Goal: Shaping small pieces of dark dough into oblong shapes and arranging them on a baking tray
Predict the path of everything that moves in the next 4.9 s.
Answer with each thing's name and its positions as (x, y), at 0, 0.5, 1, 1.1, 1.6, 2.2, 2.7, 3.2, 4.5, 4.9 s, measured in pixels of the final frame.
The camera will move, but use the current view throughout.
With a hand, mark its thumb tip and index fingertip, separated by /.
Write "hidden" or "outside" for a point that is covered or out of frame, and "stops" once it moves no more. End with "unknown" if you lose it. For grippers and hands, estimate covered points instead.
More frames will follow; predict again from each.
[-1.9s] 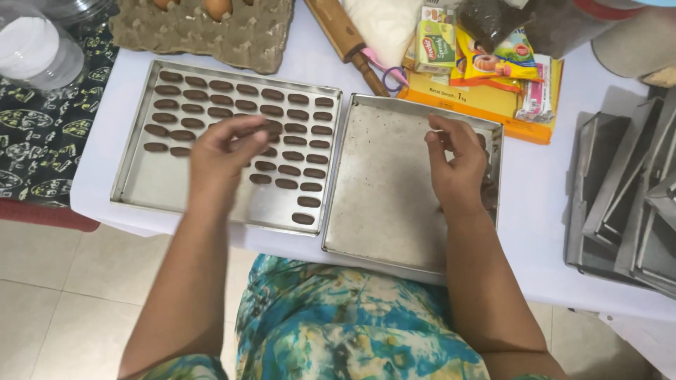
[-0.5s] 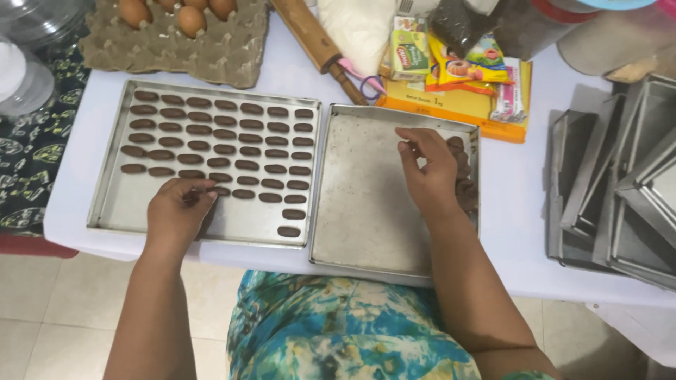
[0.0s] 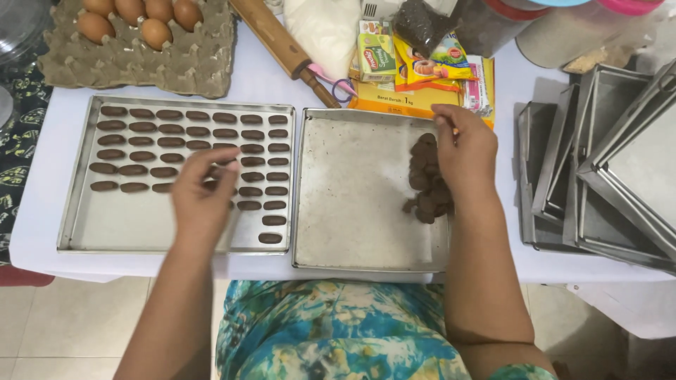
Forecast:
dark dough piece: (183, 204) (198, 201) stops
left hand: (238, 172)/(238, 153) (369, 132)/(372, 122) (362, 132)/(367, 126) (359, 130)/(367, 124) (331, 119)/(371, 108) (326, 174)/(342, 142) (302, 157)/(325, 117) (305, 155)/(329, 112) (348, 121)/(401, 122) (351, 122)/(399, 122)
right hand: (440, 120)/(433, 110) (424, 132)/(430, 130) (422, 130)/(422, 123) (414, 130)/(413, 120) (345, 158)/(345, 144) (315, 214)/(296, 162) (316, 203)/(305, 148) (316, 196)/(308, 142) (355, 152)/(360, 105) (346, 168)/(346, 117)

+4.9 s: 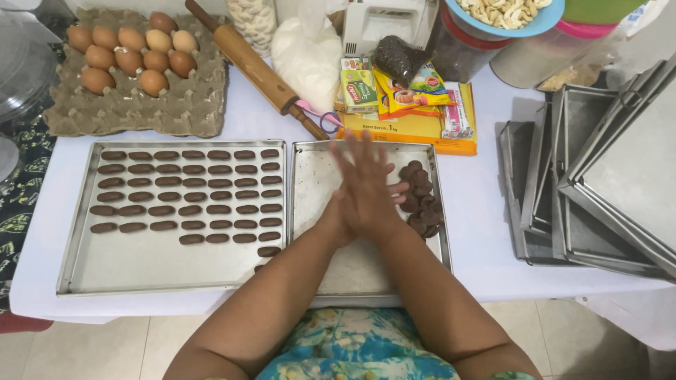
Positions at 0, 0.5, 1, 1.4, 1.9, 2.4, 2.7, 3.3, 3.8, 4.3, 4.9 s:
left hand: (333, 153)/(380, 149) (334, 181)/(345, 153) (338, 152)/(382, 146) (314, 144)/(364, 137) (326, 163)/(368, 152) (319, 161)/(358, 142) (315, 149)/(358, 141) (317, 151)/(364, 147) (307, 199)/(314, 169) (327, 151)/(375, 151) (329, 152)/(375, 149)
right hand: (330, 197)/(328, 149) (329, 195)/(321, 151) (328, 194)/(319, 148) (313, 215)/(299, 167) (316, 218)/(301, 170) (312, 219)/(298, 173) (325, 196)/(321, 151) (339, 189)/(323, 150) (321, 190)/(318, 159) (323, 194)/(314, 155) (342, 169)/(347, 134)

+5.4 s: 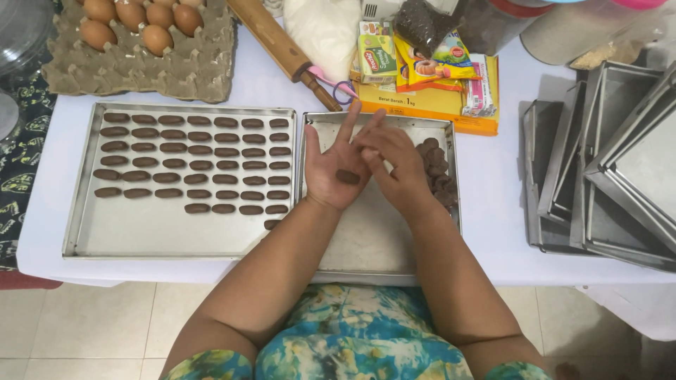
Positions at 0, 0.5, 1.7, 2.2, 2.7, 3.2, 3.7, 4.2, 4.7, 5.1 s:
dark dough piece: hidden hidden (233, 222) (247, 228) (246, 229) (249, 229) stops
dark dough piece: hidden hidden hidden hidden hidden hidden hidden (418, 144) (343, 165) hidden
left hand: (302, 126)/(357, 103) (312, 122)/(347, 106) (236, 229)/(236, 215) (250, 232)/(250, 221) (246, 234)/(249, 222) (276, 193)/(278, 179) (359, 128)/(370, 123) (360, 126)/(377, 121) (323, 119)/(357, 101) (353, 120)/(396, 118)
right hand: (363, 154)/(352, 137) (345, 167)/(342, 151) (348, 159)/(340, 141) (348, 159)/(338, 143) (348, 159)/(338, 144) (456, 120)/(442, 107) (443, 157)/(440, 151) (420, 147)/(421, 134) (338, 162)/(339, 156) (336, 177)/(327, 132)

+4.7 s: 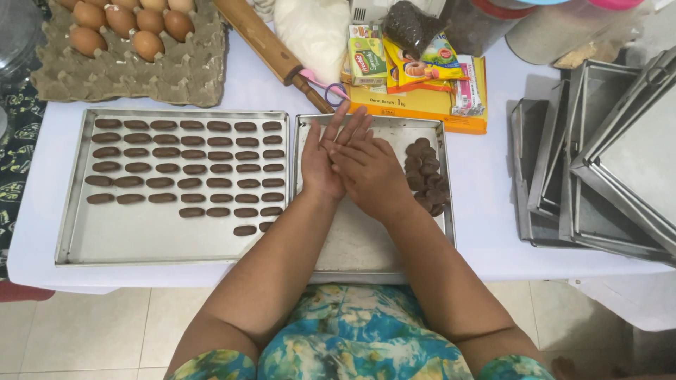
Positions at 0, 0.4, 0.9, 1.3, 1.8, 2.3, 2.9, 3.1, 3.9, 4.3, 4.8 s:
left hand: (315, 121)/(348, 102) (345, 122)/(387, 119) (311, 150)/(345, 116) (310, 141)/(341, 118) (305, 137)/(339, 112) (318, 124)/(366, 109) (311, 186)/(312, 131) (332, 124)/(381, 115) (325, 126)/(370, 113) (313, 148)/(341, 121) (329, 121)/(373, 114)
right hand: (330, 163)/(332, 157) (329, 177)/(319, 133) (309, 203)/(296, 152) (328, 172)/(327, 124) (324, 173)/(325, 123) (320, 180)/(317, 140) (322, 181)/(317, 130) (350, 150)/(354, 102) (322, 193)/(307, 142) (320, 183)/(314, 137) (321, 189)/(311, 138)

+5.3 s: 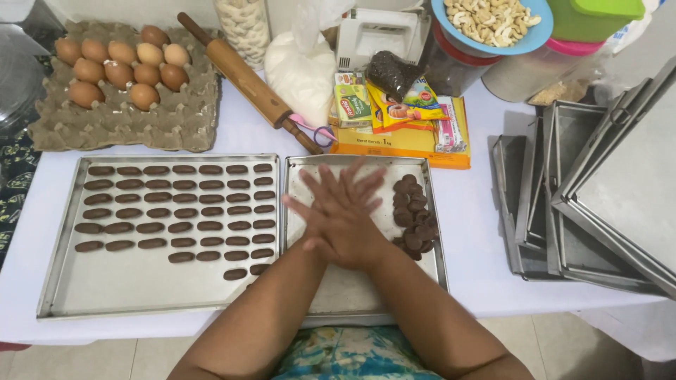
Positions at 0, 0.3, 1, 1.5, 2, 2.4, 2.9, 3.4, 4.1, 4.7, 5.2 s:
dark dough piece: hidden hidden hidden hidden hidden hidden hidden (335, 214) (332, 211) (219, 290) (225, 292)
left hand: (317, 161)/(361, 149) (323, 164)/(364, 158) (328, 158)/(376, 158) (326, 166)/(371, 161) (328, 164)/(375, 164) (324, 167)/(366, 161) (304, 162)/(358, 153) (291, 163)/(338, 140) (336, 210)/(337, 190) (230, 298)/(231, 281) (233, 300)/(234, 285)
right hand: (306, 243)/(290, 194) (337, 189)/(340, 148) (300, 243)/(285, 198) (327, 200)/(328, 158) (338, 189)/(337, 154) (308, 219)/(299, 180) (327, 218)/(313, 170) (332, 220)/(333, 198) (334, 222)/(337, 199) (334, 215)/(326, 196) (336, 213)/(327, 195)

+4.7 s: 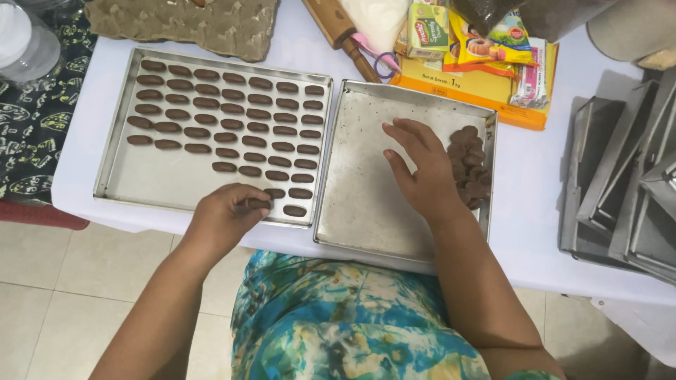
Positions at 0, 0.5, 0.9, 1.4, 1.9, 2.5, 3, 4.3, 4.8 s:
dark dough piece: (259, 204) (264, 207) (270, 208) stops
dark dough piece: hidden hidden hidden hidden (455, 174) (407, 146) (391, 143) hidden hidden
left hand: (267, 214)/(269, 198) (270, 217)/(272, 203) (268, 214)/(273, 205) (270, 191)/(276, 181) (382, 144)/(390, 130) (388, 97)/(422, 99) (386, 100)/(423, 103) (386, 154)/(395, 100) (387, 113)/(436, 98)
right hand: (387, 149)/(384, 125) (390, 146)/(386, 124) (434, 133)/(434, 113) (497, 138)/(491, 128) (459, 180)/(456, 169) (411, 146)/(409, 136) (397, 136)/(391, 118) (385, 172)/(378, 98) (397, 156)/(391, 89)

